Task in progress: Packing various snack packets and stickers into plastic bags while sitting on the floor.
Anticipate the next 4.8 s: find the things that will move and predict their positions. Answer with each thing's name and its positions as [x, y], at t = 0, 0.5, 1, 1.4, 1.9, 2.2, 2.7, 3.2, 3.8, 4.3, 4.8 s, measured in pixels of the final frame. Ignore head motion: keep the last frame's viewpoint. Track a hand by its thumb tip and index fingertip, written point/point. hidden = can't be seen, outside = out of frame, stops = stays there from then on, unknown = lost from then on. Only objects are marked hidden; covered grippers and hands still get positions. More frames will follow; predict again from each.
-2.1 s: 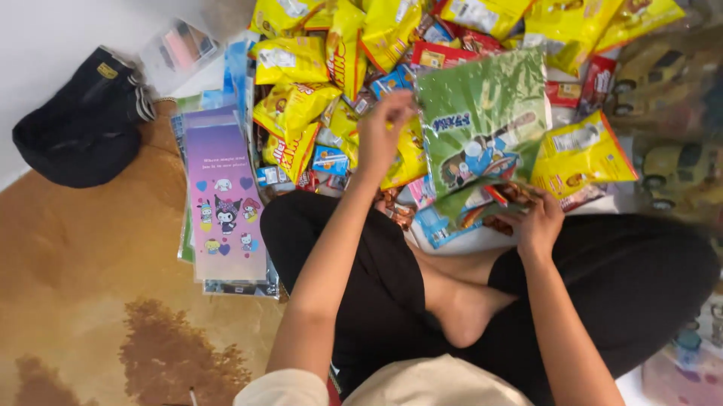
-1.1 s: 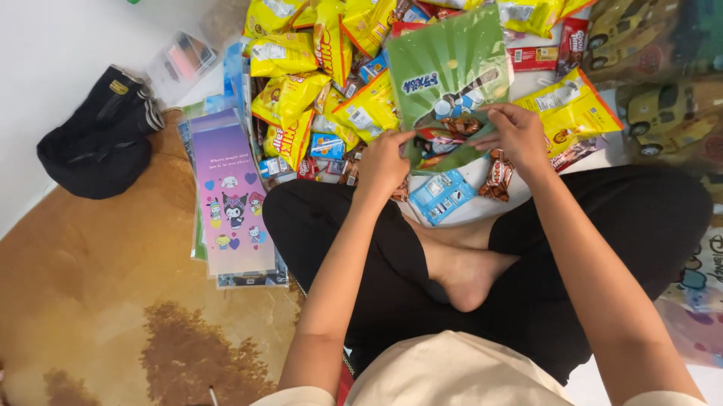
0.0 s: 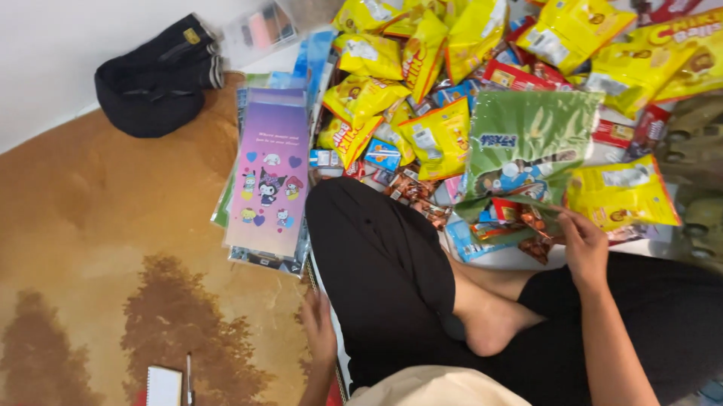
yellow Chiki Balls packet: [348, 138] [348, 138] [348, 138] [357, 107] [372, 60] [332, 87] [342, 73] stops
yellow Chiki Balls packet: [364, 98] [364, 98] [364, 98] [395, 80] [406, 39] [407, 53] stops
yellow Chiki Balls packet: [369, 55] [369, 55] [369, 55] [375, 28] [386, 2] stops
right hand: [562, 216]/[554, 209] [566, 211]/[562, 209] [564, 210]/[561, 205] [567, 212]/[564, 209] [564, 212]/[561, 206] [563, 213]/[558, 207] [555, 212]/[549, 206] [551, 213]/[547, 207] [557, 210]/[552, 200] [598, 200]/[596, 182] [617, 187]/[614, 173]

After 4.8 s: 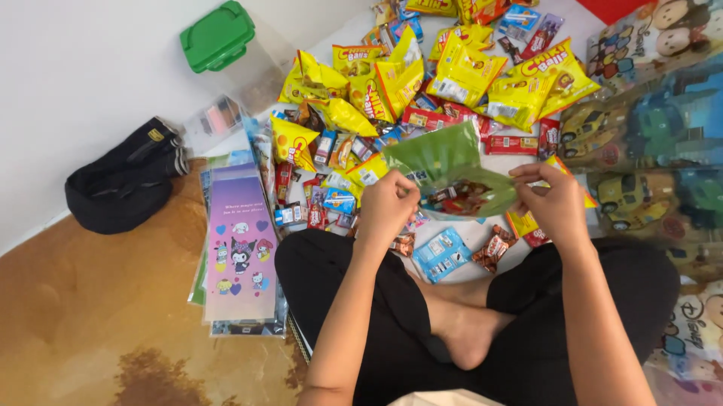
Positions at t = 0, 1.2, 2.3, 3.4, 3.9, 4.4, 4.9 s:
green Doraemon plastic bag: [446, 169] [446, 170] [454, 158] [523, 173] outside outside outside
yellow Chiki Balls packet: [554, 194] [586, 152] [457, 177] hidden hidden hidden hidden
left hand: [416, 191]/[416, 195] [418, 184]/[416, 185] [408, 168]/[405, 170] [535, 92]/[538, 82] [384, 151]/[389, 130] [455, 226]/[460, 213] [411, 229]/[415, 218]
right hand: [522, 185]/[516, 174] [581, 185]/[591, 142] [539, 163]/[541, 142] [480, 204]/[485, 192] outside outside outside

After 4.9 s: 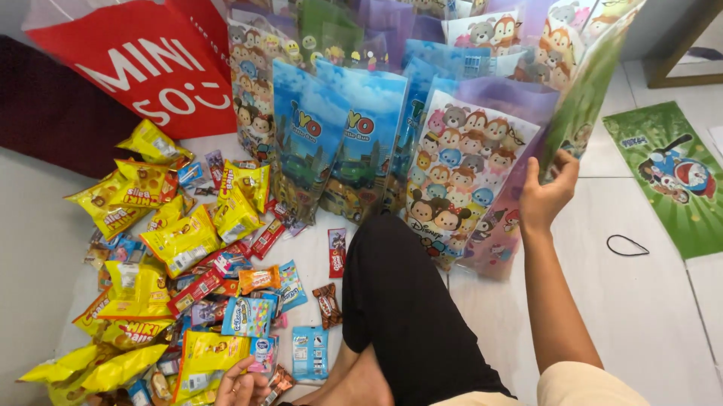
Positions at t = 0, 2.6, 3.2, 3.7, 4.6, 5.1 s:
pink and purple Kuromi plastic bag: hidden outside [205, 354] [240, 336] [237, 304] [227, 307]
left hand: [248, 376]/[250, 360] outside [252, 381]/[247, 394] [264, 370]/[257, 382] [278, 353]/[266, 359] [255, 372]/[258, 370]
right hand: [534, 159]/[553, 154] [293, 308]/[282, 304] [292, 329]/[260, 306] [279, 334]/[275, 333] [302, 325]/[300, 313] [312, 330]/[311, 318]

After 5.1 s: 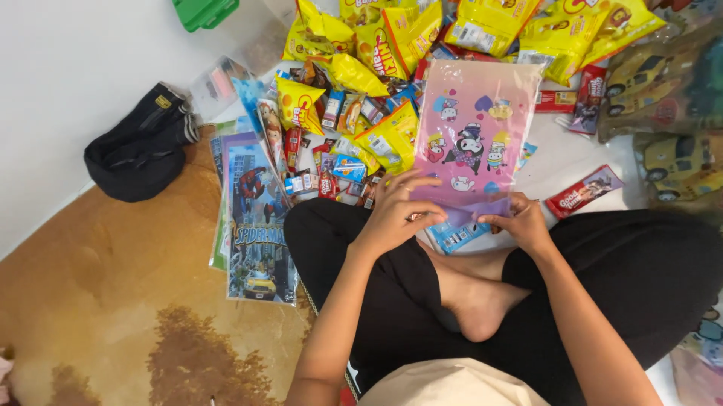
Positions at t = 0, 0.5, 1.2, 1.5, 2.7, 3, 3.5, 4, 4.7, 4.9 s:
pink and purple Kuromi plastic bag: [472, 138] [483, 142] [480, 141] [479, 145] [511, 135] [501, 132] [522, 129] [515, 135] [522, 132] [525, 134]
small blue snack box: [348, 168] [348, 168] [351, 165] [335, 156] hidden hidden hidden hidden hidden hidden
brown chocolate snack packet: hidden [379, 193] [379, 193] [379, 193] [379, 193] [379, 193] [379, 193] [386, 195] [508, 194] hidden
left hand: [445, 220]/[440, 216] [436, 203]/[453, 200] [370, 175]/[341, 157] [347, 153]/[329, 153] [496, 186]/[493, 186] [482, 188]/[485, 192] [498, 186]/[499, 190] [376, 190]/[378, 169] [508, 195]/[496, 187] [511, 200]/[503, 198]
right hand: [475, 223]/[485, 214] [479, 222]/[482, 215] [491, 230]/[479, 188] [491, 232]/[479, 193] [511, 200]/[503, 175] [518, 205]/[505, 207] [519, 207]/[506, 174] [516, 202]/[510, 171] [524, 210]/[519, 172] [524, 211]/[521, 172]

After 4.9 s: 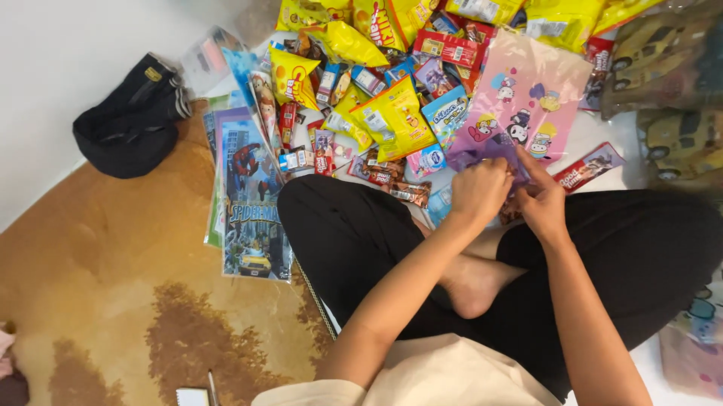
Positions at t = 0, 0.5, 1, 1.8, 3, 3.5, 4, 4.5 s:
pink and purple Kuromi plastic bag: [525, 107] [517, 108] [505, 110] [509, 108] [499, 110] [511, 107] [517, 105] [516, 105]
red and purple Good Time packet: [323, 152] [323, 152] [323, 152] [323, 152] [394, 125] hidden hidden hidden
red and orange wafer packet: [448, 50] [448, 50] [448, 50] [448, 50] [448, 50] [448, 50] [446, 52] [432, 64]
left hand: [508, 176]/[500, 174] [453, 150]/[454, 142] [348, 148]/[349, 138] [476, 190]/[464, 167] [394, 121]/[388, 106] [485, 194]/[485, 166] [457, 92]/[476, 78] [460, 72]/[437, 60]
right hand: [521, 188]/[520, 147] [514, 186]/[517, 137] [509, 192]/[509, 146] [511, 189]/[511, 145] [506, 194]/[502, 149] [508, 189]/[512, 146] [508, 183]/[514, 134] [511, 185]/[515, 138]

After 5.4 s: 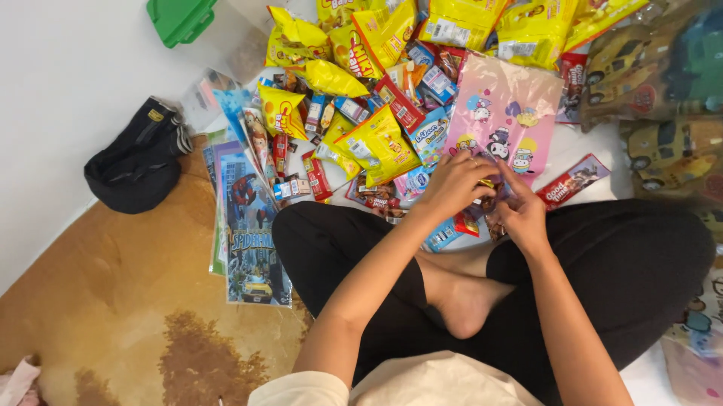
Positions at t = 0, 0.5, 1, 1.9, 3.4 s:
pink and purple Kuromi plastic bag: [503, 124] [496, 126] [500, 128] [501, 126] [477, 124]
yellow Chiki Balls packet: [378, 147] [379, 146] [410, 134] [472, 180] [463, 166]
red and orange wafer packet: [488, 184] [481, 170] [481, 170] hidden hidden
left hand: [494, 194]/[497, 173] [389, 148]/[361, 154] [401, 150]/[388, 150] [449, 187]/[449, 162] [400, 155]/[406, 155]
right hand: [502, 203]/[501, 162] [499, 205]/[499, 162] [502, 206]/[499, 164] [503, 210]/[498, 193] [519, 193]/[510, 139]

